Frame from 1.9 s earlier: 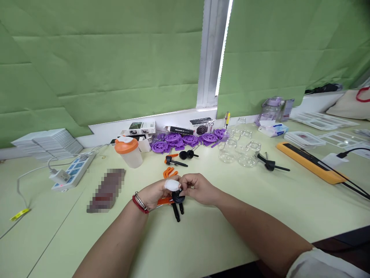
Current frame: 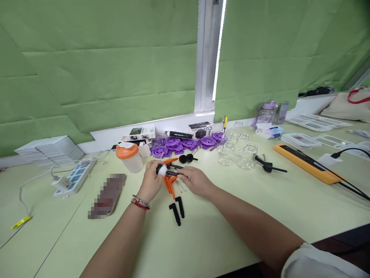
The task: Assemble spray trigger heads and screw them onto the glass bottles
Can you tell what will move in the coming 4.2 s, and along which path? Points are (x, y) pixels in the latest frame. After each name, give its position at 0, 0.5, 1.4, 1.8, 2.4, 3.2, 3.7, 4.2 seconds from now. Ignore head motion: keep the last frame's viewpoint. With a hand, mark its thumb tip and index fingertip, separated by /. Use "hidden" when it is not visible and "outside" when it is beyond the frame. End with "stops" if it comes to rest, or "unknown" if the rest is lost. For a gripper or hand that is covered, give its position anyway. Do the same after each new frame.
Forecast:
black and orange spray trigger head: (164, 170) (156, 167) hidden hidden (156, 169) stops
black pump cap with metal rod: (190, 158) (190, 158) (162, 177) (147, 179) (151, 183) (158, 185) (166, 194) (155, 184)
orange trigger lever: (172, 182) (172, 182) (172, 182) (169, 185) (185, 167) (187, 176) (177, 193) (160, 179)
left hand: (163, 170)/(165, 164) (156, 169)/(154, 164) (163, 170)/(160, 167) (153, 174)/(148, 170) (158, 181)/(155, 173) (167, 188)/(165, 179) (178, 195)/(177, 179) (154, 171)/(157, 171)
right hand: (181, 175)/(175, 173) (196, 159)/(194, 160) (171, 182)/(170, 179) (175, 195)/(177, 196) (191, 172)/(193, 177) (195, 184)/(196, 188) (190, 194)/(192, 198) (189, 186)/(188, 188)

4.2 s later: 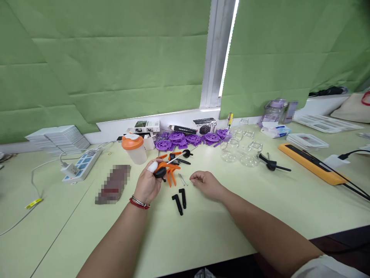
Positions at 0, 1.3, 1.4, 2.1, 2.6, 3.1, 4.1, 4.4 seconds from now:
black pump cap with metal rod: (161, 173) (162, 173) (161, 173) (162, 174) (172, 182) (173, 183) (172, 178) (172, 176)
orange trigger lever: (169, 166) (169, 166) (169, 166) (169, 168) (179, 175) (180, 178) (170, 175) (167, 174)
small metal spring: (184, 179) (184, 179) (184, 179) (188, 168) (178, 165) hidden hidden hidden
left hand: (159, 162)/(162, 162) (158, 163)/(162, 163) (158, 163)/(162, 163) (160, 162)/(164, 164) (170, 169)/(177, 171) (171, 169)/(176, 174) (173, 171)/(177, 164) (179, 176)/(178, 161)
right hand: (192, 179)/(191, 181) (192, 182)/(192, 188) (191, 183)/(191, 187) (194, 172)/(192, 173) (181, 167)/(184, 170) (175, 166)/(176, 172) (174, 178)/(168, 178) (177, 173)/(164, 176)

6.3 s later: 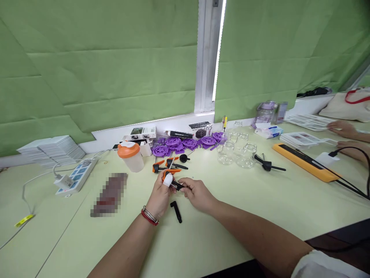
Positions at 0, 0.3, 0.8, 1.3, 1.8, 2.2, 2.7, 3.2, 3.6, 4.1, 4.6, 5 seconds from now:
black pump cap with metal rod: (171, 183) (168, 182) (171, 178) (175, 178) (176, 181) (177, 183) (174, 182) (178, 190) (178, 194) (174, 193) (172, 193) (176, 196)
orange trigger lever: (168, 172) (166, 173) (168, 180) (172, 182) (173, 184) (173, 186) (174, 188) (166, 202) (166, 204) (164, 202) (161, 202) (165, 204)
left hand: (171, 175)/(173, 172) (168, 174)/(169, 167) (180, 184)/(170, 164) (190, 200)/(175, 164) (192, 208)/(177, 166) (193, 204)/(179, 167) (189, 202)/(176, 168) (177, 189)/(178, 178) (177, 187)/(179, 182) (174, 184)/(176, 182) (170, 182)/(174, 183) (176, 184)/(180, 188)
right hand: (184, 189)/(176, 186) (181, 191)/(172, 185) (182, 185)/(177, 181) (183, 186)/(178, 186) (184, 187)/(179, 188) (184, 188)/(179, 190) (187, 184)/(180, 183) (196, 184)/(193, 184) (198, 187)/(198, 189) (196, 175)/(193, 173) (195, 175)/(194, 177) (179, 187)/(177, 186)

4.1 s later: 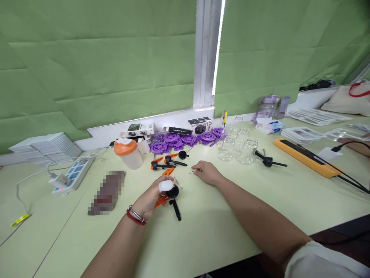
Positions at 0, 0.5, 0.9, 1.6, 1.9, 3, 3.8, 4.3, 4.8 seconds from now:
left hand: (173, 183)/(175, 180) (168, 181)/(173, 180) (175, 182)/(179, 186) (178, 185)/(176, 187) stops
right hand: (195, 172)/(192, 170) (194, 172)/(193, 174) (177, 186)/(176, 184) (177, 193)/(175, 189) (177, 194)/(177, 190) (177, 198)/(178, 191) (178, 196)/(176, 193) stops

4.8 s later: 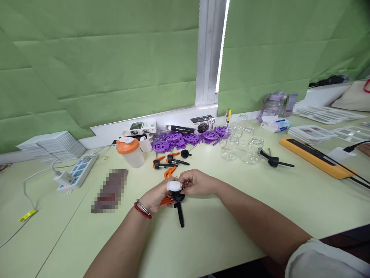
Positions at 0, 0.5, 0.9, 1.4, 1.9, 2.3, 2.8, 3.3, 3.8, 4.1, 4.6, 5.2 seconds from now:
right hand: (182, 195)/(178, 190) (183, 193)/(179, 191) (182, 183)/(182, 182) (183, 191)/(180, 187) (181, 195)/(180, 189) (181, 196)/(181, 188) (180, 197)/(179, 190) (181, 196)/(181, 189) (179, 195)/(181, 189) stops

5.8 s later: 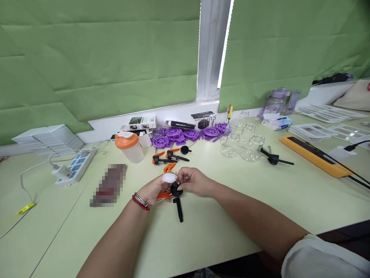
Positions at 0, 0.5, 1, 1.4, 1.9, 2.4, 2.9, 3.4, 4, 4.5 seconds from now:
black pump cap with metal rod: (176, 189) (176, 190) (177, 190) (176, 190) (169, 171) (159, 155) stops
orange trigger lever: (164, 195) (164, 195) (163, 195) (163, 196) (166, 179) (161, 148) (165, 149) stops
black L-shaped spray nozzle: hidden hidden hidden hidden (172, 180) (163, 154) (167, 157) stops
black pump cap with metal rod: (184, 150) (184, 150) (184, 150) (184, 150) (184, 150) (184, 150) (184, 150) (184, 150) (156, 172) (140, 171)
left hand: (176, 178)/(177, 181) (175, 178)/(177, 181) (175, 178)/(176, 181) (175, 178)/(177, 181) (181, 190)/(173, 163) (156, 166)/(140, 154) (152, 170)/(148, 160) (155, 171)/(152, 162) (157, 163)/(158, 161) (144, 161)/(142, 165)
right hand: (178, 190)/(182, 183) (178, 191)/(179, 182) (177, 189)/(178, 185) (178, 187)/(177, 186) (176, 178)/(176, 189) (170, 156)/(170, 158) (169, 156)/(170, 154) (186, 151)/(187, 151) (162, 173)/(161, 170) (163, 181)/(167, 180)

